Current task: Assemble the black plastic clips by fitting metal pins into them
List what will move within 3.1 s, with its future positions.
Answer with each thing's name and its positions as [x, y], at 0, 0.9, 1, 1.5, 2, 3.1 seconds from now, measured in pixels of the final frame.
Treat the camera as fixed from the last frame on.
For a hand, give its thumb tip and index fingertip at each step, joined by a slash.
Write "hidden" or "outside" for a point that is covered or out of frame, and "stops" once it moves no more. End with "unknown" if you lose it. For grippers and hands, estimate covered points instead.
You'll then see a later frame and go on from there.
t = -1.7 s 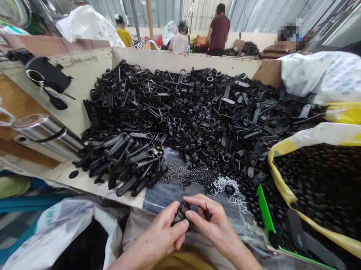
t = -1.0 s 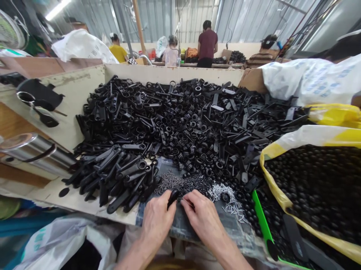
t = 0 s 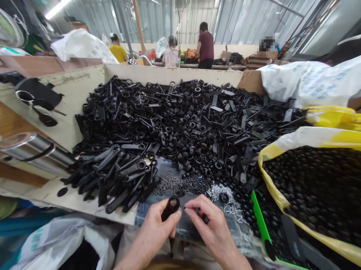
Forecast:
black plastic clip with ring end: [170, 208] [172, 214] [172, 213] [174, 214] [178, 222] [176, 216]
thin metal pin tool: [197, 210] [210, 215] [212, 216] hidden hidden hidden
left hand: [182, 208]/[178, 217] [186, 213]/[183, 220] [187, 211]/[184, 218] [189, 209]/[184, 215] [189, 230]/[189, 223] [178, 218]/[182, 220]
right hand: [189, 209]/[186, 213] [188, 218]/[185, 221] [190, 216]/[187, 219] [191, 217]/[187, 214] [194, 218]/[190, 217] [188, 231]/[178, 218]

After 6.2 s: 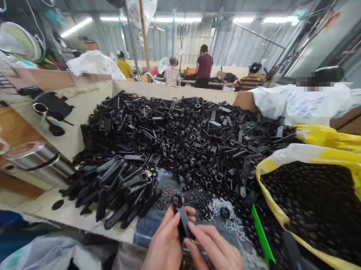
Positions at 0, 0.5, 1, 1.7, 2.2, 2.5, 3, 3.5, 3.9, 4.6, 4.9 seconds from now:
black plastic clip with ring end: [179, 214] [185, 214] [196, 234] [197, 231] [193, 234] [194, 238] [192, 242] [146, 203] [114, 171] hidden hidden
black plastic clip with ring end: hidden hidden hidden hidden hidden hidden hidden hidden hidden [182, 162] [197, 183]
flat black plastic cover strip: [185, 222] [187, 222] [193, 242] [193, 236] [188, 241] [190, 245] [186, 248] [144, 209] hidden hidden hidden
thin metal pin tool: hidden hidden hidden hidden [208, 225] [211, 227] [211, 228] [187, 193] hidden hidden hidden
left hand: [180, 211]/[185, 207] [190, 214]/[192, 208] [203, 242]/[208, 240] [190, 245]/[189, 230] [188, 247]/[189, 235] [195, 249]/[197, 253] [186, 249]/[190, 247] [149, 208]/[151, 195] [112, 168]/[115, 163] [155, 203]/[158, 207] [182, 207]/[184, 214]
right hand: [193, 239]/[188, 226] [193, 241]/[186, 229] [197, 231]/[199, 242] [199, 226]/[196, 228] [192, 231]/[191, 239] [196, 232]/[191, 235] [187, 242]/[188, 248] [178, 198]/[174, 193] [169, 161]/[167, 165] [189, 170]/[189, 176] [204, 190]/[206, 199]

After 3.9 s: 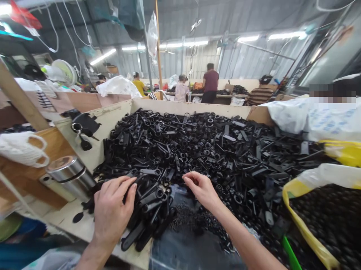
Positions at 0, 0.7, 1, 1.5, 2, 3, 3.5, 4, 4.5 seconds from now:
black plastic clip with ring end: hidden [199, 179] [216, 203] outside [190, 257] outside outside outside outside
thin metal pin tool: hidden hidden hidden outside [221, 208] hidden hidden outside [221, 266]
left hand: [135, 183]/[136, 178] [176, 224]/[178, 229] [204, 232]/[205, 239] [207, 248]/outside [196, 235]/[202, 234] outside/[223, 260] outside outside outside/[207, 268]
right hand: [186, 177]/[183, 181] [207, 187]/[208, 194] [224, 213]/[227, 223] outside [221, 212]/[222, 218] outside outside outside/[207, 260] [208, 264]/[196, 256]

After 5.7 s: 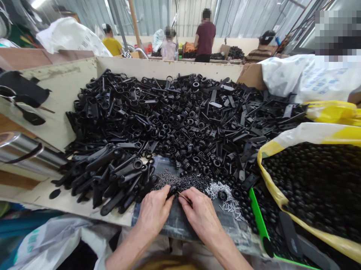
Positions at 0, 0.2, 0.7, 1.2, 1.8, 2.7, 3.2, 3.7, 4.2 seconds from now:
black plastic clip with ring end: [171, 193] [166, 194] [157, 204] [161, 204] [162, 208] [168, 217] [176, 226] [178, 223] [179, 220]
thin metal pin tool: [183, 197] [181, 197] hidden hidden [199, 203] [204, 210] [208, 219] hidden hidden
left hand: [169, 195]/[172, 197] [167, 195]/[168, 197] [167, 199]/[166, 210] [169, 201]/[166, 210] [178, 203]/[173, 212] [182, 213]/[177, 218] [189, 218]/[183, 225] [189, 232]/[189, 214] [180, 226]/[182, 212]
right hand: [182, 198]/[180, 205] [179, 197]/[178, 203] [175, 201]/[173, 204] [180, 199]/[175, 201] [180, 207]/[179, 211] [187, 214]/[185, 213] [193, 220]/[192, 223] [185, 224]/[183, 224] [184, 225]/[181, 233]

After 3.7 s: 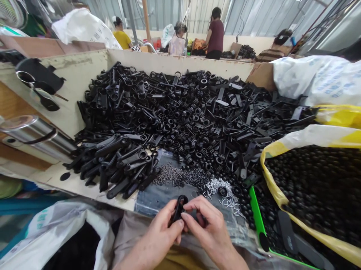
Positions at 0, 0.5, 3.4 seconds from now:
left hand: [188, 219]/[188, 204] [180, 214]/[182, 201] unknown
right hand: [185, 212]/[183, 211] [184, 212]/[181, 219] [224, 228]/[210, 214]

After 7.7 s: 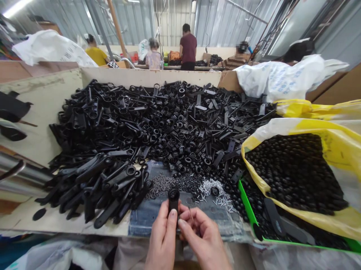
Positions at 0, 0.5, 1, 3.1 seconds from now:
black plastic clip with ring end: [173, 205] [176, 218] [92, 171] hidden
flat black plastic cover strip: [173, 209] [171, 224] [89, 176] hidden
left hand: [174, 208]/[174, 199] [169, 223]/[178, 211] [80, 162]/[92, 160] unknown
right hand: [181, 217]/[181, 221] [171, 220]/[170, 212] [172, 192]/[170, 192] unknown

